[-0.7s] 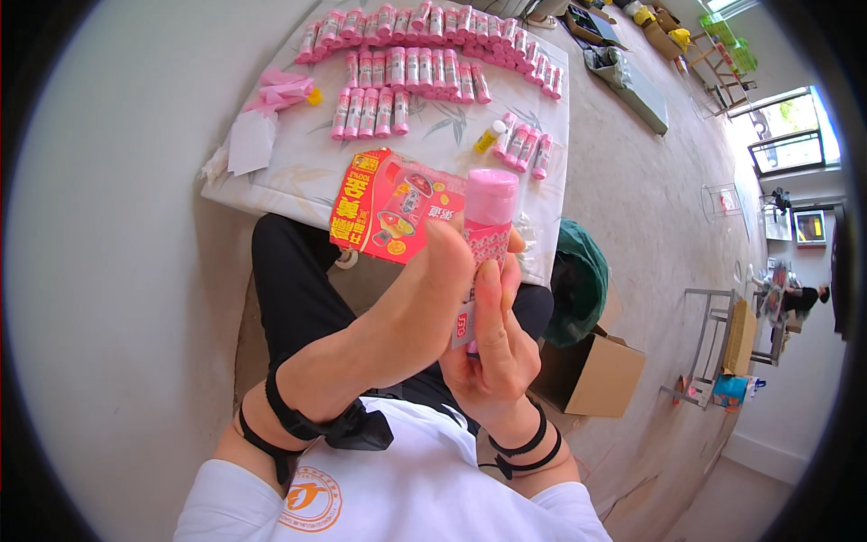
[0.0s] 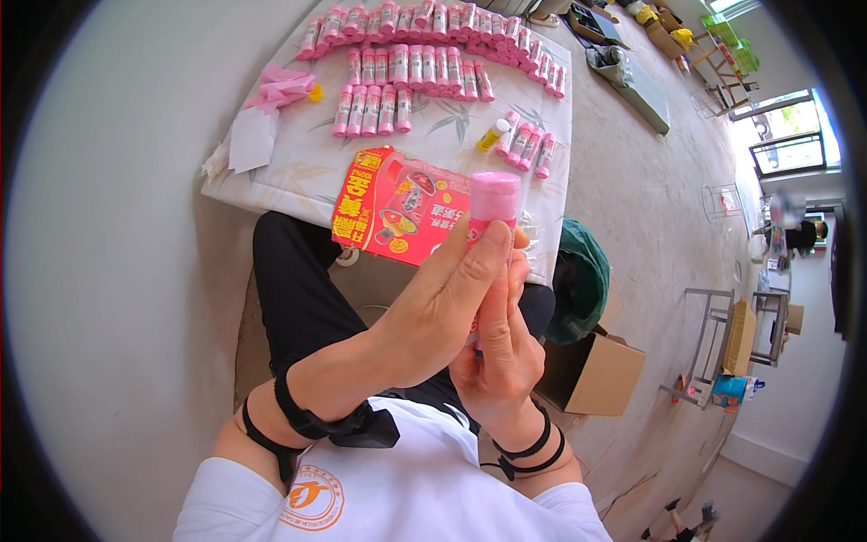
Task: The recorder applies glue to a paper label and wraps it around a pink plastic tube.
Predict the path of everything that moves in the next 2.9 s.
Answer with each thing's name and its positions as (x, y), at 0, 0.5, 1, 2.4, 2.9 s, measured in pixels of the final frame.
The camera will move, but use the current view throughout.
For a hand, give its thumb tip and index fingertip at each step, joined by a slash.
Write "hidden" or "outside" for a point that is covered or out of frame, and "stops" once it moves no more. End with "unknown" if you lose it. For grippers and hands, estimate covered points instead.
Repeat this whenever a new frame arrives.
pink plastic tube with paper label: (488, 257) (474, 244) (464, 257) (450, 201) (439, 216)
left hand: (489, 219)/(515, 246) (474, 194)/(504, 226) (474, 192)/(487, 218) (446, 146)/(484, 209) (424, 148)/(463, 213)
right hand: (455, 312)/(491, 260) (457, 298)/(473, 250) (422, 316)/(448, 269) (410, 285)/(423, 242) (399, 300)/(412, 273)

